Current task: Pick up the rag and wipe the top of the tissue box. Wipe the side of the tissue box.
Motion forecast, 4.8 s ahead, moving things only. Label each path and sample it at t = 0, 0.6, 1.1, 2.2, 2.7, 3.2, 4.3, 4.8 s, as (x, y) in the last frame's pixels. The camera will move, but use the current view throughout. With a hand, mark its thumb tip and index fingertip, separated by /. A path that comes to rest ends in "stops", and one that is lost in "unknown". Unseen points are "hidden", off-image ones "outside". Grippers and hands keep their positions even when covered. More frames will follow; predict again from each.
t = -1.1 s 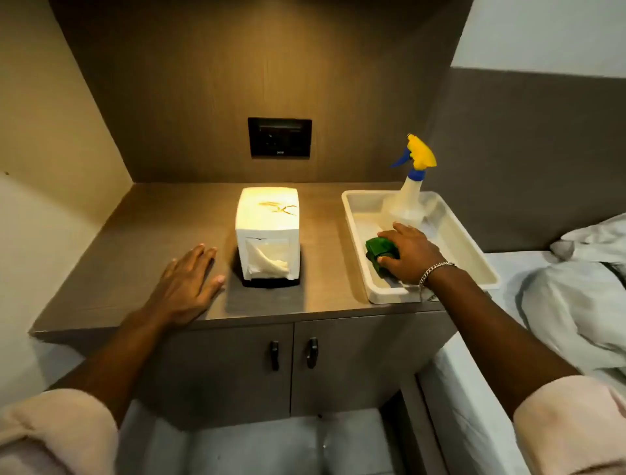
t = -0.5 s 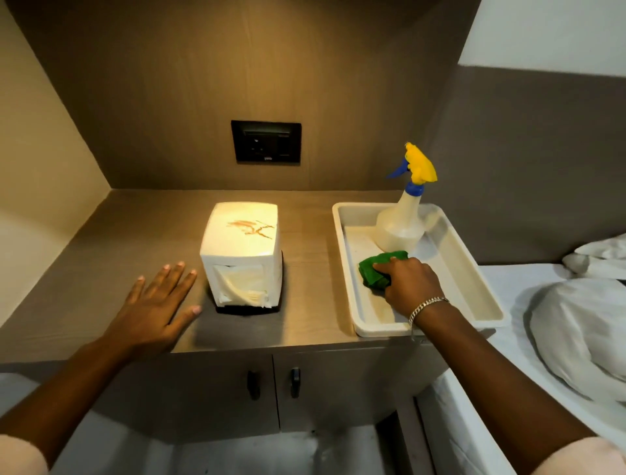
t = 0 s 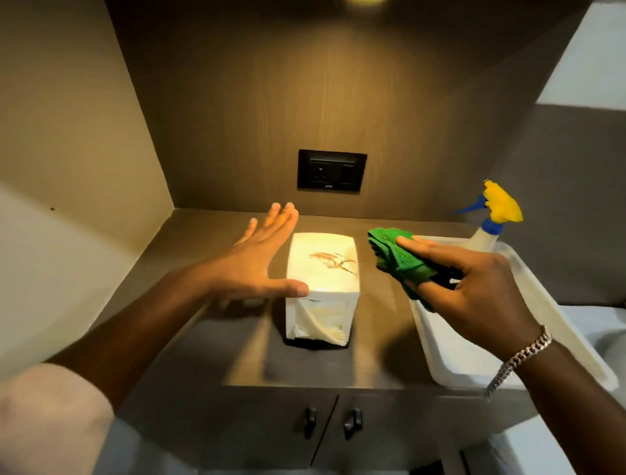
green rag: (399, 259) (313, 245) (339, 242) (407, 355) (391, 304) (366, 300) (327, 371) (314, 250)
white tissue box: (323, 288) (311, 285) (320, 280) (328, 293) (330, 304) (315, 297) (316, 295) (304, 300)
left hand: (308, 288)/(299, 208) (299, 297)/(314, 223) (298, 297)/(313, 221) (351, 308)/(356, 234) (309, 316)/(346, 242) (299, 310)/(339, 234) (300, 304)/(335, 232) (280, 300)/(313, 241)
right hand: (412, 282)/(402, 236) (302, 263)/(297, 241) (337, 269)/(323, 242) (398, 342)/(395, 307) (390, 301)/(398, 274) (350, 309)/(366, 274) (314, 389)/(318, 348) (317, 259)/(305, 242)

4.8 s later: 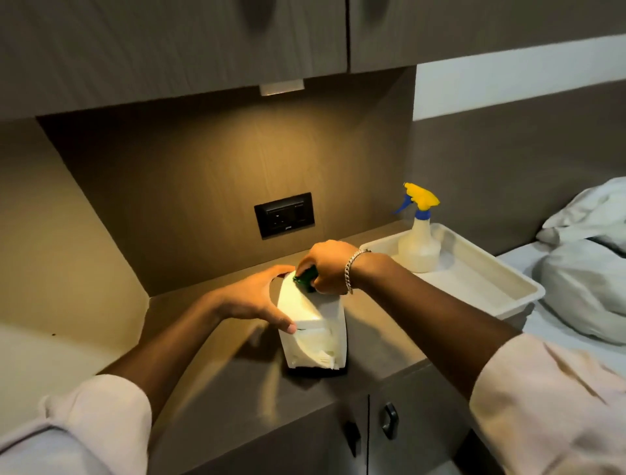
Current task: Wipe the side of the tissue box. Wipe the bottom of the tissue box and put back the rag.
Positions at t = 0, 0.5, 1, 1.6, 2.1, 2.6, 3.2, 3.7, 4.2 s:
green rag: (306, 279) (389, 328) (394, 331) (359, 320) (306, 325) (257, 344) (276, 354) (434, 272) (421, 294)
white tissue box: (313, 323) (317, 318) (312, 295) (307, 301) (316, 297) (313, 305) (315, 301) stops
left hand: (295, 329)/(300, 274) (316, 331)/(300, 279) (349, 278)/(270, 295) (329, 270)/(286, 246) (326, 273)/(342, 250) (327, 273)/(344, 250) (327, 272)/(341, 247) (313, 261)/(297, 241) (315, 278)/(289, 264)
right hand: (312, 284)/(296, 276) (403, 346)/(371, 326) (389, 341)/(378, 314) (354, 324)/(364, 291) (288, 340)/(298, 309) (239, 351)/(252, 327) (261, 355)/(272, 334) (422, 279)/(415, 255) (420, 322)/(406, 280)

